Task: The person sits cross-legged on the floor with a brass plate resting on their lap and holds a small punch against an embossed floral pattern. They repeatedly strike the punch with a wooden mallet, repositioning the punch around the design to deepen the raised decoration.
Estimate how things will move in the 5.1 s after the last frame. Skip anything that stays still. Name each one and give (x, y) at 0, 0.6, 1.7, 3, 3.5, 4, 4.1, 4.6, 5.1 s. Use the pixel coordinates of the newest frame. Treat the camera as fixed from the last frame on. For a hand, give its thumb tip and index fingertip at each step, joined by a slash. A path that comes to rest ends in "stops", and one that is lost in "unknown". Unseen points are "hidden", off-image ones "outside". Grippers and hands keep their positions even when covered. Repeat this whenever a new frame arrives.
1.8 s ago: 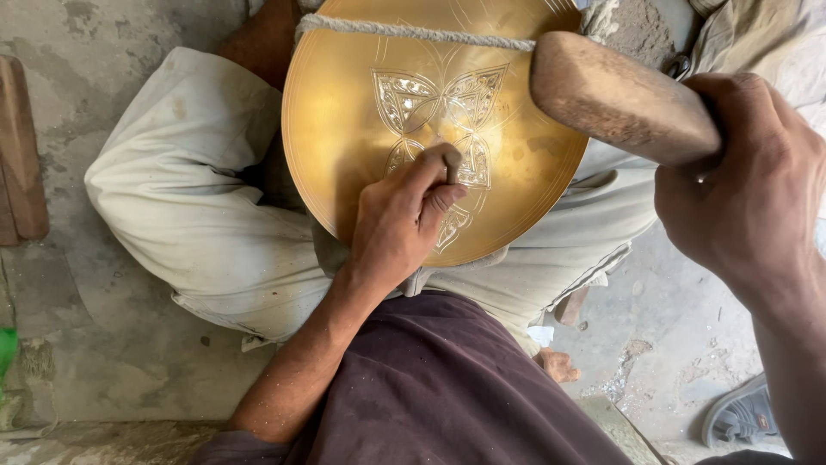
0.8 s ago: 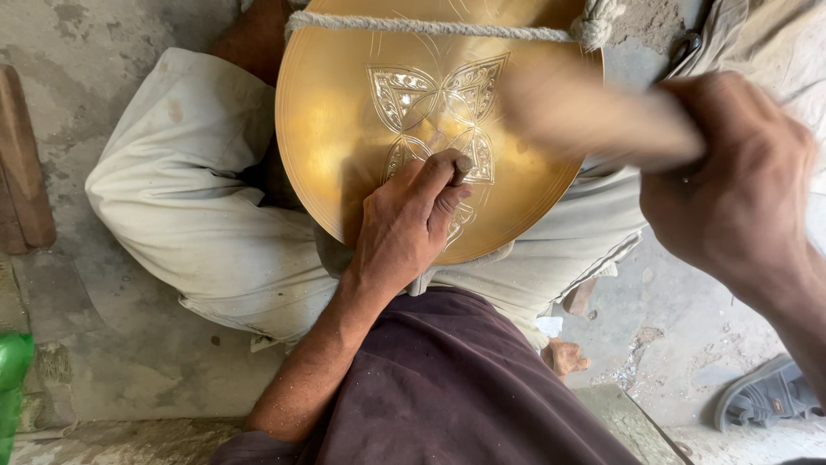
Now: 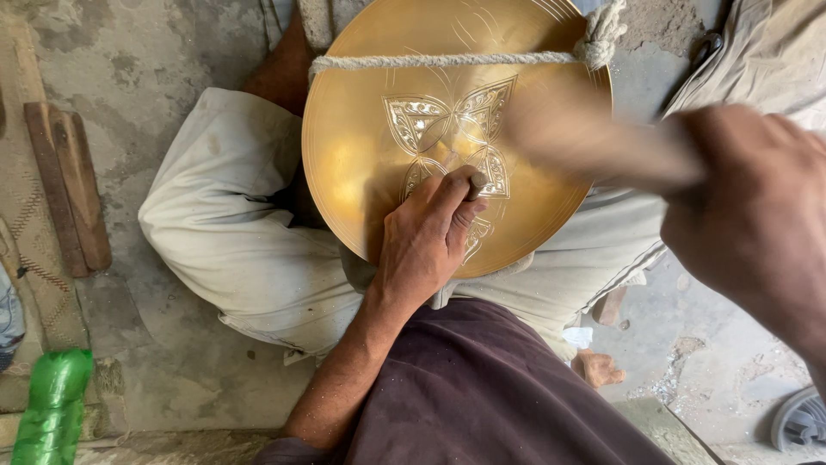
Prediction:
wooden mallet stick: (613, 145) (697, 105) (641, 77) (593, 110) (663, 89) (693, 103) (588, 139) (681, 98) (620, 97)
small metal punch: (475, 186) (470, 185) (442, 175) (443, 175) (443, 176) (447, 178) stops
left hand: (484, 203)/(476, 177) (482, 198)/(472, 178) (468, 191)/(446, 181) (467, 193)/(448, 180) stops
right hand: (681, 160)/(678, 137) (669, 164)/(684, 122) (660, 144)/(677, 68) (673, 134)/(660, 81) (656, 135)/(658, 59) (649, 142)/(677, 72) (655, 138)/(675, 78) (651, 153)/(661, 88) (666, 131)/(658, 90)

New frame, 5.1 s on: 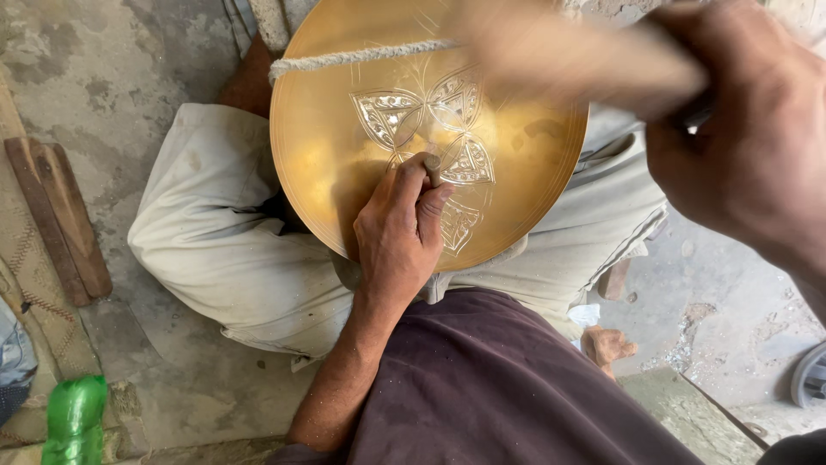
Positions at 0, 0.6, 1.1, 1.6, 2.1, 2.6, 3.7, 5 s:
wooden mallet stick: (594, 62) (571, 140) (568, 156) (690, 100) (587, 162) (645, 176) (701, 124) (550, 109)
small metal punch: (432, 171) (437, 180) (444, 178) (436, 176) (432, 181) (307, 275) (505, 150) (447, 184)
left hand: (451, 183)/(435, 164) (451, 186)/(439, 169) (455, 192)/(443, 168) (452, 194)/(438, 171) (442, 196)/(433, 173) (339, 277)/(318, 268) (513, 185)/(509, 143) (478, 189)/(458, 187)
right hand: (645, 92)/(632, 49) (657, 149)/(648, 94) (657, 170)/(641, 131) (625, 150)/(633, 120) (658, 159)/(644, 146) (604, 200)/(623, 181) (636, 184)/(673, 150) (627, 64)/(613, 56)

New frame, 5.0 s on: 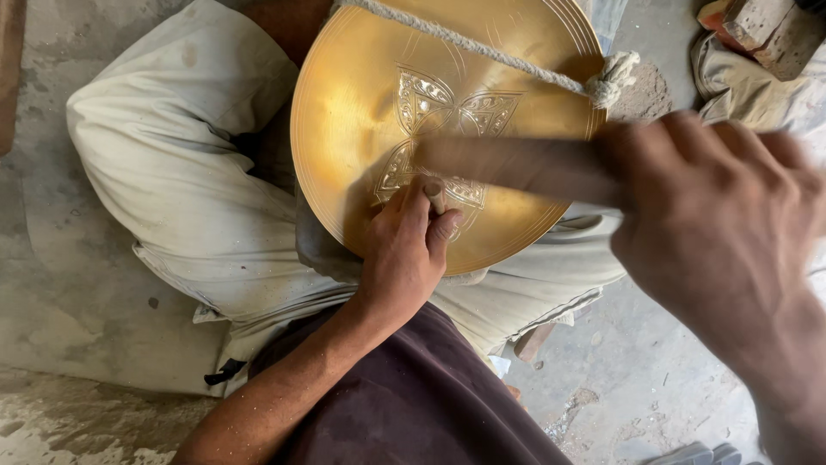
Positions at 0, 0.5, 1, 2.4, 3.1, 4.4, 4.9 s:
wooden mallet stick: (555, 168) (500, 141) (591, 169) (595, 151) (531, 108) (641, 178) (570, 191)
small metal punch: (435, 196) (416, 209) (464, 199) (455, 190) (415, 209) (482, 200) (459, 199)
left hand: (461, 213)/(444, 203) (453, 217)/(427, 208) (476, 226)/(458, 206) (466, 217)/(448, 193) (443, 221)/(421, 212) (474, 223)/(476, 195) (464, 219)/(458, 188)
right hand: (633, 158)/(625, 147) (607, 148)/(595, 111) (662, 189)/(658, 170) (643, 178)/(627, 158) (598, 176)/(611, 116) (641, 217)/(644, 181) (626, 198)/(625, 170)

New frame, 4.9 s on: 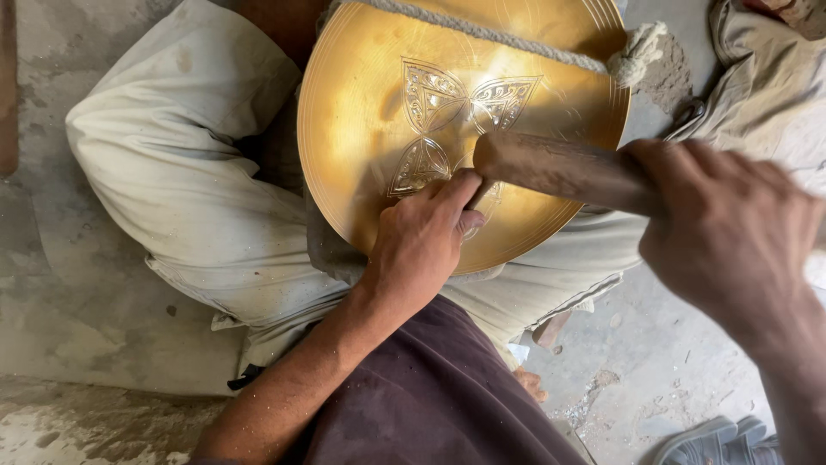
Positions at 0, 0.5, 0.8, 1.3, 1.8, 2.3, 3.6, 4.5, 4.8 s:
wooden mallet stick: (600, 178) (565, 172) (520, 153) (588, 167) (670, 183) (607, 155) (608, 149) (637, 153) (609, 189)
small metal punch: (480, 194) (441, 211) (426, 210) (461, 198) (457, 178) (474, 193) (468, 192) (461, 194) (465, 199)
left hand: (486, 215)/(478, 182) (470, 220)/(443, 209) (463, 218)/(430, 217) (481, 223)/(457, 204) (480, 204)/(462, 181) (480, 225)/(469, 189) (478, 225)/(465, 188) (472, 226)/(457, 191) (470, 229)/(458, 193)
right hand: (665, 183)/(663, 153) (640, 149)/(625, 129) (624, 150)/(607, 94) (677, 172)/(647, 145) (697, 211)/(702, 174) (656, 182)/(656, 152) (679, 163)/(654, 138) (672, 214)/(695, 155) (656, 202)/(657, 163)

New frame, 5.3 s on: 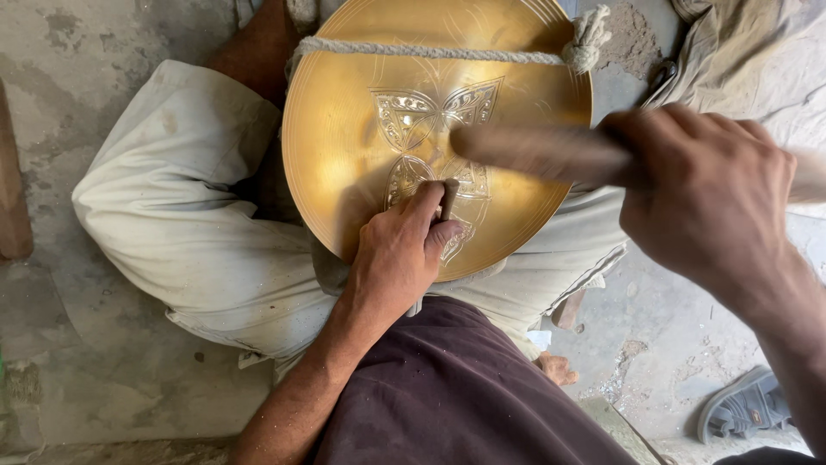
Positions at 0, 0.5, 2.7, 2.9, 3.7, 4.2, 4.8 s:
wooden mallet stick: (587, 155) (589, 140) (504, 295) (504, 295) (636, 143) (527, 147) (537, 176)
small metal punch: (448, 198) (425, 196) hidden (276, 137) (403, 202) stops
left hand: (461, 224)/(445, 198) (448, 217)/(420, 201) outside (317, 142)/(308, 135) (422, 220)/(400, 196) (421, 222)/(400, 210) (423, 225)/(401, 207)
right hand: (637, 158)/(623, 133) (631, 169)/(628, 121) (590, 197)/(571, 181) (539, 229)/(545, 210) (574, 209)/(615, 171) (567, 152)/(578, 114) (576, 160)/(576, 134)

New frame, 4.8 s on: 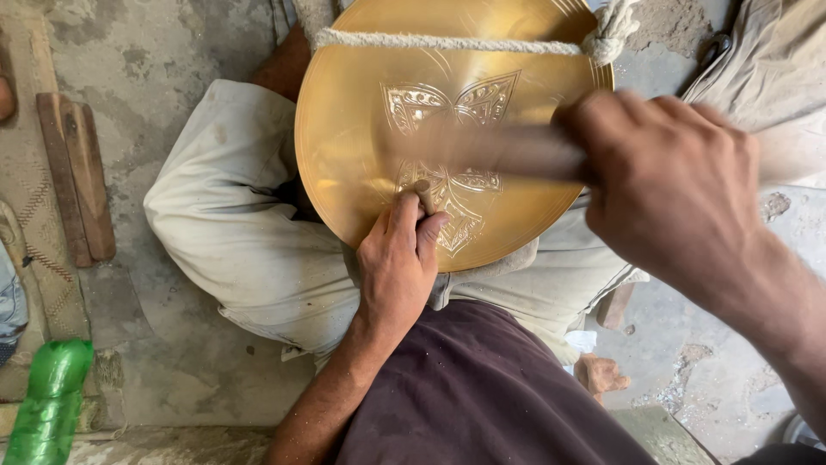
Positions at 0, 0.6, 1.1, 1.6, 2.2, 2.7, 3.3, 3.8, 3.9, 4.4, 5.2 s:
wooden mallet stick: (549, 152) (602, 167) (576, 283) (637, 218) (686, 115) (575, 176) (625, 282) (575, 257) (588, 249) (655, 164) (615, 185)
small metal punch: (426, 196) (460, 199) (505, 242) (481, 210) (432, 195) (441, 201) (497, 237) (491, 221) (459, 187) (481, 193) (489, 196)
left hand: (445, 214)/(424, 198) (461, 224)/(455, 197) (472, 234)/(501, 227) (462, 229)/(478, 206) (449, 213)/(430, 190) (447, 216)/(437, 188) (464, 228)/(496, 221) (453, 217)/(491, 199) (454, 207)/(469, 184) (481, 218)/(478, 188) (484, 216)/(485, 188)
right hand: (598, 138)/(597, 111) (627, 200)/(637, 165) (584, 303)/(603, 282) (622, 249)/(628, 232) (601, 188)/(641, 138) (641, 183)/(633, 151) (583, 295)/(607, 279) (606, 282)/(610, 258) (623, 266)/(628, 241) (645, 219)/(680, 179) (656, 186)/(653, 163)

